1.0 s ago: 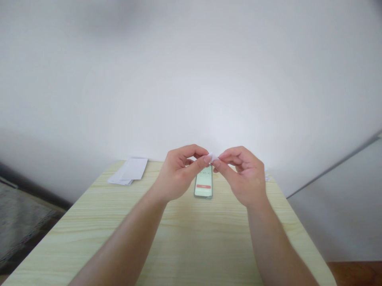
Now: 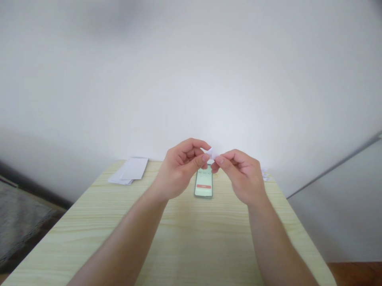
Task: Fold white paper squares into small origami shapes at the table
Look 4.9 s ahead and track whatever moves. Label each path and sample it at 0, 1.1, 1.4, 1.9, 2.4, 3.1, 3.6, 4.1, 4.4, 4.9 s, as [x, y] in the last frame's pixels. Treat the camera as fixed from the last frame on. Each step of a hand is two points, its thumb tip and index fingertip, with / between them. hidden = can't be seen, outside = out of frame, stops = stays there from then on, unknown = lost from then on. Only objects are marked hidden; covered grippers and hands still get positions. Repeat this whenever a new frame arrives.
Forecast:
small folded white paper: [211, 155] [210, 165] [209, 169] [212, 164] [213, 164] [212, 171] [214, 174] [212, 168] [210, 165] [209, 170]
left hand: [212, 157]/[211, 151] [207, 168]/[202, 178] [209, 175]/[200, 185] [211, 166]/[206, 177] [210, 167]/[205, 176] [209, 168]/[207, 173] [210, 171]/[207, 178] [211, 164]/[206, 171] [209, 162]/[205, 170] [207, 164]/[206, 171]
right hand: [219, 158]/[217, 164] [217, 164]/[217, 171] [213, 169]/[213, 177] [216, 164]/[216, 172] [214, 169]/[212, 174] [213, 176]/[214, 182] [213, 177]/[213, 185] [212, 170]/[213, 176] [215, 167]/[213, 172] [216, 169]/[211, 171]

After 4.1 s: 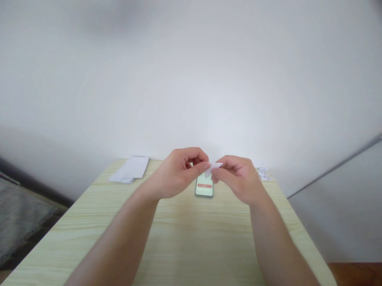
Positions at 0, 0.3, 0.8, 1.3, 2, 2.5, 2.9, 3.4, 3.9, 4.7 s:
left hand: [212, 164]/[207, 171] [210, 162]/[206, 170] [208, 164]/[207, 171] [212, 161]/[209, 169] [211, 159]/[208, 171] [207, 163]/[205, 171] [208, 161]/[207, 167] [210, 160]/[210, 165] [208, 167]/[211, 172] [208, 170]/[213, 177]
right hand: [213, 170]/[214, 176] [216, 167]/[213, 173] [217, 169]/[212, 171] [217, 165]/[216, 162] [219, 163]/[215, 160] [214, 167]/[212, 158] [213, 165]/[215, 174] [212, 165]/[216, 176] [215, 168]/[213, 168] [218, 171]/[217, 172]

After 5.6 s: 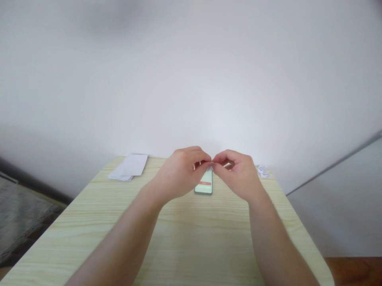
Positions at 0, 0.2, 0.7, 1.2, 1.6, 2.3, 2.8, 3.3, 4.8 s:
small folded white paper: [212, 164] [213, 165] [213, 166] [213, 167] [214, 168] [213, 165] [213, 165] [212, 162] [212, 155]
left hand: [209, 164]/[212, 170] [206, 164]/[213, 171] [205, 167]/[210, 175] [209, 168]/[212, 174] [208, 165]/[212, 172] [210, 164]/[214, 169] [210, 165]/[215, 170] [210, 159]/[212, 163] [208, 153]/[207, 152]
right hand: [214, 165]/[213, 166] [217, 167]/[215, 168] [217, 167]/[215, 169] [217, 167]/[217, 169] [218, 165]/[218, 168] [215, 164]/[216, 163] [215, 167]/[215, 165] [217, 161]/[221, 160] [223, 157]/[223, 154]

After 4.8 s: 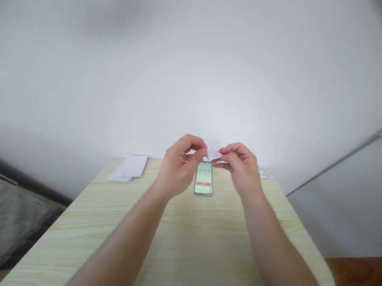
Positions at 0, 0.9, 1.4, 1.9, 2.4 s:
small folded white paper: [212, 154] [211, 154] [213, 160] [210, 160] [204, 184]
left hand: [207, 152]/[206, 151] [206, 152]/[203, 149] [213, 163]/[210, 164] [210, 160]/[208, 163] [202, 187]/[202, 187]
right hand: [223, 156]/[223, 153] [216, 159]/[217, 157] [216, 162]/[218, 158] [214, 162]/[211, 164] [209, 187]/[207, 190]

